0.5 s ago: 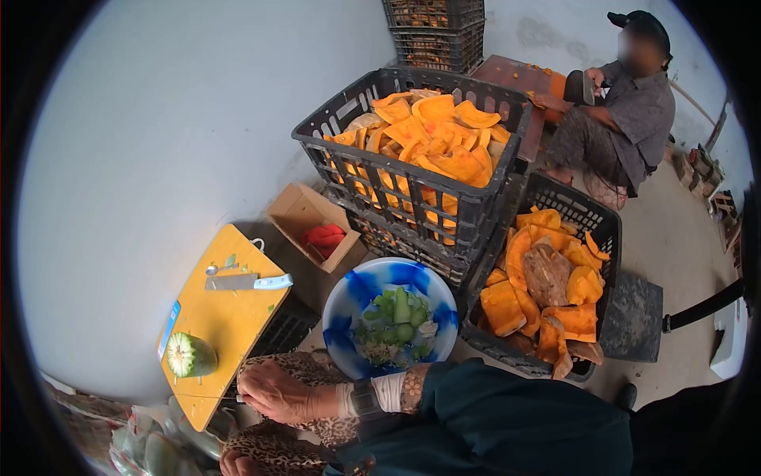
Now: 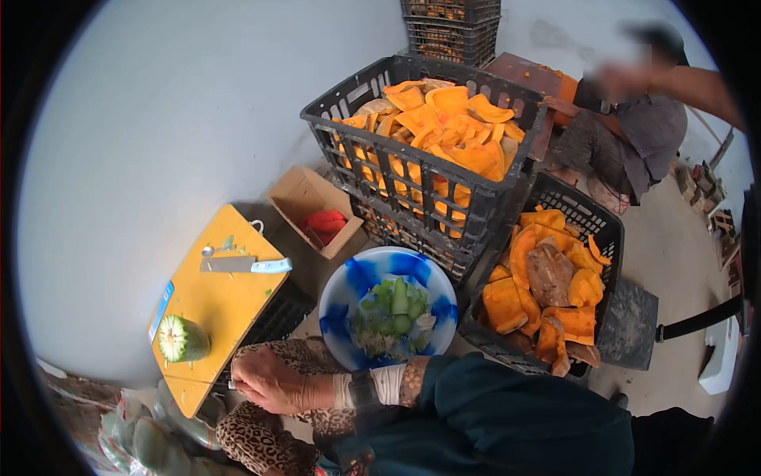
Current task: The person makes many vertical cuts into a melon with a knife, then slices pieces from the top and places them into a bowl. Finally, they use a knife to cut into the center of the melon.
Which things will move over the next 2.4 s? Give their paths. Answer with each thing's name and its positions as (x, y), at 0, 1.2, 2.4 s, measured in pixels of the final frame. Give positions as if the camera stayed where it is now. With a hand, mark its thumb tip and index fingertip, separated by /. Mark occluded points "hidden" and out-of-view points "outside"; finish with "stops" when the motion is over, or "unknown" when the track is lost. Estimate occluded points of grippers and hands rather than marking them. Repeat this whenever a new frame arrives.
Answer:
small paring knife with dark blade: (230, 384) (215, 385) (212, 399)
left hand: outside (299, 460)/(288, 458) (306, 451)/(293, 450)
right hand: (240, 386)/(240, 379) (263, 396)/(256, 385) (265, 408)/(257, 394)

